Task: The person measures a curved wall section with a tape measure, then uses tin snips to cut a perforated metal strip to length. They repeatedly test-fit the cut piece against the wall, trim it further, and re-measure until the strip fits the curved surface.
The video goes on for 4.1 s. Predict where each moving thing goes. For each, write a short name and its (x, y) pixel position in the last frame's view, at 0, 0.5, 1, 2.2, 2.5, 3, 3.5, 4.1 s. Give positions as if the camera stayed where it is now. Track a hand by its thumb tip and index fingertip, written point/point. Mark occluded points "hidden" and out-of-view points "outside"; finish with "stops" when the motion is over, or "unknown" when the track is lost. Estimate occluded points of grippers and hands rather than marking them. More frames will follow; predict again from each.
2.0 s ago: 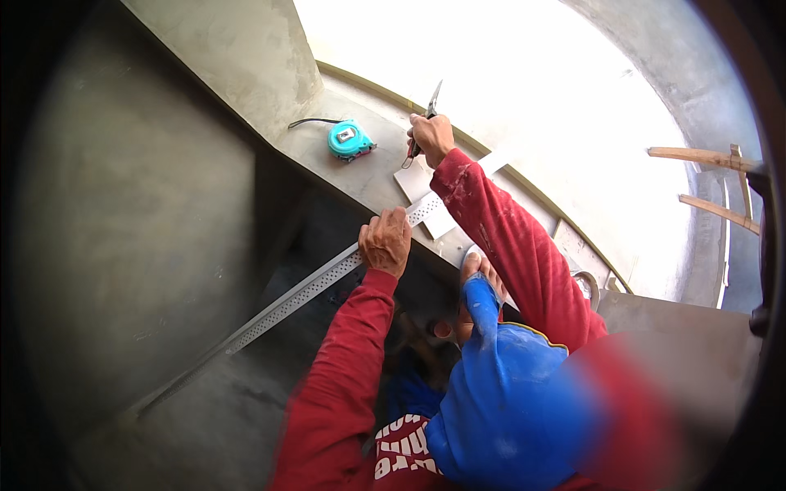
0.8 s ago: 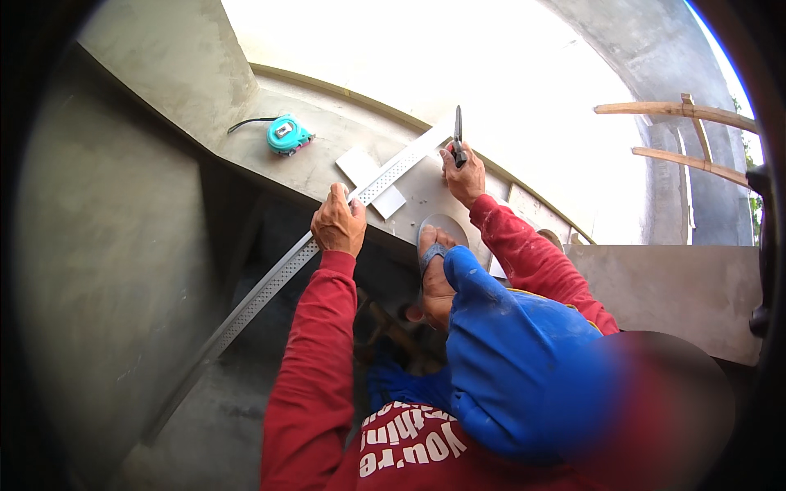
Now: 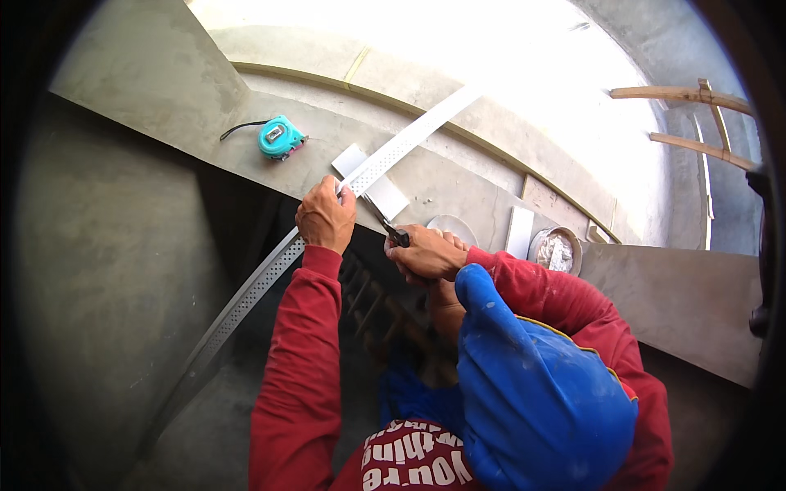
black-handled tin snips: (391, 230) (387, 228) (374, 233) (386, 222) stops
right hand: (394, 255)/(398, 256) (386, 250)/(391, 249) (370, 255)/(374, 250) (389, 243)/(394, 237) (389, 241)/(393, 237) stops

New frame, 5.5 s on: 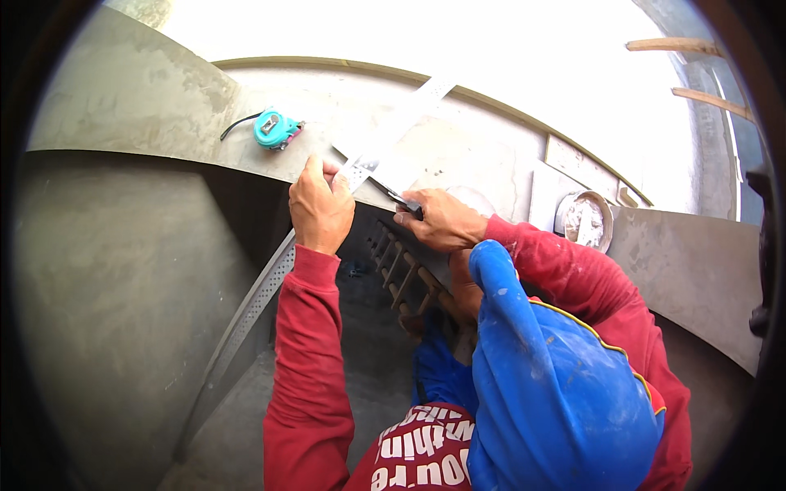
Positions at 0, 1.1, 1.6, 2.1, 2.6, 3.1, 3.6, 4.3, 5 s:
black-handled tin snips: (403, 201) (399, 198) (400, 199) (405, 202) (400, 206) (406, 210) (401, 211) (401, 136) (375, 143)
long perforated metal strip: (279, 268) (242, 317) (227, 347) (241, 320) (244, 325) (238, 337) (238, 346) (259, 313) (270, 315)
left hand: (339, 175)/(332, 175) (346, 173)/(341, 179) (346, 173)/(337, 192) (353, 182)/(343, 202) (348, 193)/(338, 211) (353, 198)/(345, 213) (354, 205)/(346, 221) (352, 192)/(339, 203) (362, 199)/(347, 205)
right hand: (397, 219)/(403, 213) (396, 221)/(403, 214) (393, 216)/(402, 211) (408, 225)/(417, 228) (404, 229)/(410, 225) (404, 234)/(408, 226) (401, 234)/(413, 232) (377, 164)/(382, 152) (364, 176)/(361, 163)

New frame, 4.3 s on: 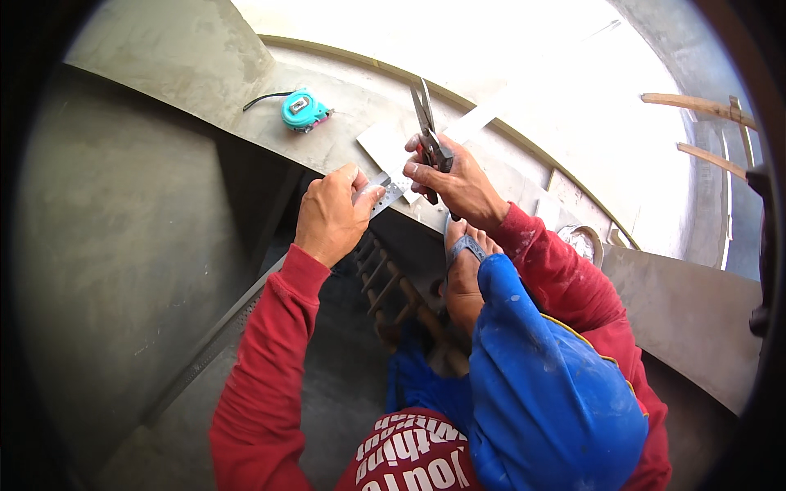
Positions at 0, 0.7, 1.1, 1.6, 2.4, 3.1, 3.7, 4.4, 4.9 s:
black-handled tin snips: (432, 144) (406, 145) (419, 141) (427, 145) (425, 116) (396, 187) stops
long perforated metal strip: (258, 291) (269, 294) (273, 289) (276, 290) (342, 292) (333, 301) (347, 301) (354, 303) (354, 307)
left hand: (374, 187)/(358, 195) (383, 196)/(367, 199) (385, 191)/(367, 194) (387, 178)/(369, 183) (355, 203)/(342, 223) (339, 206)/(329, 228) (352, 211)/(343, 231) stops
right hand: (406, 165)/(409, 155) (391, 174)/(388, 161) (399, 167)/(399, 160) (402, 175)/(402, 156) (406, 147)/(409, 132) (389, 217)/(400, 203) (384, 210)/(397, 201) stops

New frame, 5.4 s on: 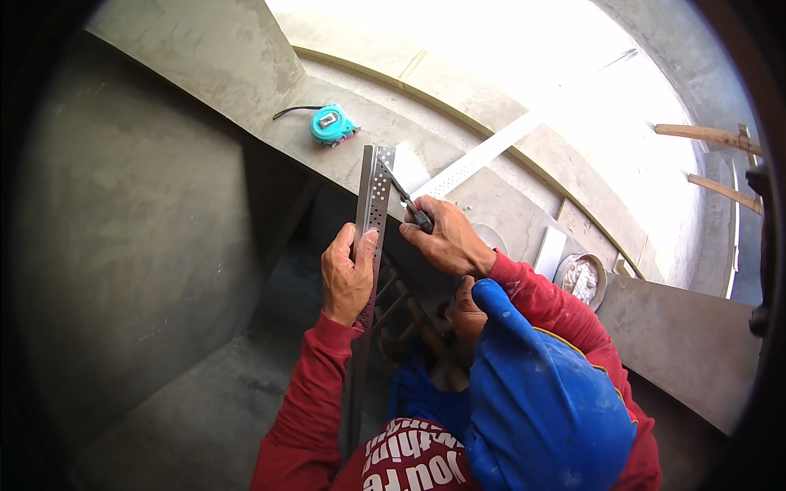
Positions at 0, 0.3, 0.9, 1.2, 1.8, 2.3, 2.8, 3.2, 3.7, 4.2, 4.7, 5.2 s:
black-handled tin snips: (411, 206) (413, 206) (413, 206) (411, 207) (410, 210) (403, 223) (404, 223) (404, 219) (404, 219) (405, 208) (416, 165) (421, 147)
long perforated metal strip: (364, 317) (364, 317) (370, 318) (370, 318) (372, 319) (358, 329) (364, 322) (364, 316) (363, 316) (367, 314) (369, 278) (373, 257)
left hand: (374, 230)/(360, 251) (373, 231)/(364, 253) (380, 233)/(369, 254) (379, 235)/(372, 256) (375, 235)/(371, 255) (366, 205)/(356, 230) (368, 207)/(359, 233) (369, 205)/(367, 232) (364, 205)/(374, 224) (378, 207)/(383, 234) (390, 161)/(389, 190) (398, 140)/(402, 165)
right hand: (403, 231)/(414, 214) (402, 229)/(416, 219) (403, 224)/(416, 214) (402, 225)/(414, 219) (402, 233)/(415, 229) (395, 243)/(409, 240) (394, 240)/(410, 240) (392, 237)/(409, 235) (392, 237)/(410, 236) (396, 232)/(411, 221) (402, 186)/(419, 191) (406, 171)/(417, 178)

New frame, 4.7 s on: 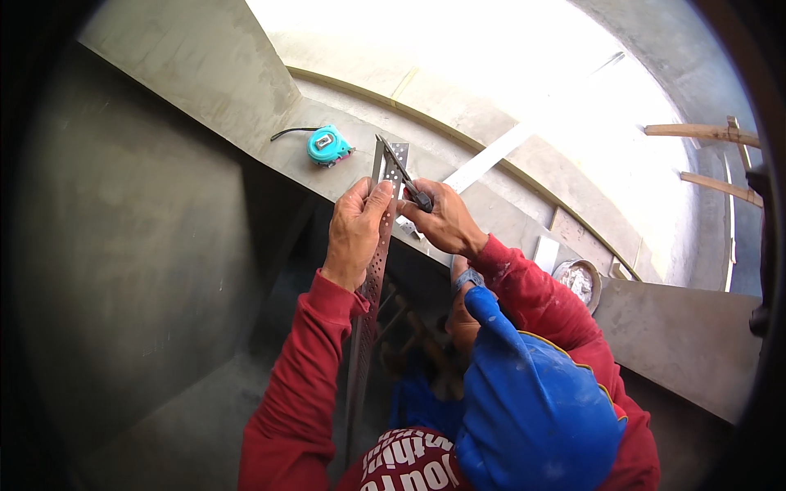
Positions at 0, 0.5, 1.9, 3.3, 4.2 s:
black-handled tin snips: (410, 184) (415, 167) (418, 118) (440, 145) (429, 155)
long perforated metal strip: (370, 295) (372, 275) (352, 248) (339, 258) (333, 270)
left hand: (386, 182)/(386, 210) (393, 162)/(397, 186) (390, 111)/(389, 134) (378, 161)/(368, 185) (359, 191)/(354, 217)
right hand: (397, 206)/(414, 209) (402, 190)/(412, 196) (403, 137)/(425, 157) (431, 166)/(448, 164) (420, 179)/(435, 153)

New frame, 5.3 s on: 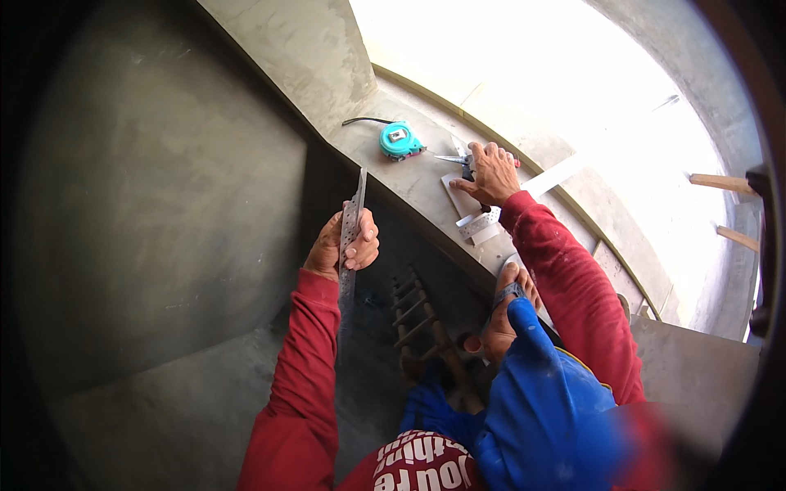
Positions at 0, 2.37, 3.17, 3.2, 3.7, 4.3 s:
black-handled tin snips: (467, 162) (462, 268) (540, 220) (547, 218) (476, 221) (543, 117)
long perforated metal strip: (348, 273) (319, 366) (346, 308) (345, 305) (401, 273) (449, 226)
right hand: (455, 183)/(473, 148) (471, 280)/(461, 267) (545, 234)/(539, 229) (547, 232)/(541, 227) (511, 213)/(497, 211) (532, 146)/(513, 110)

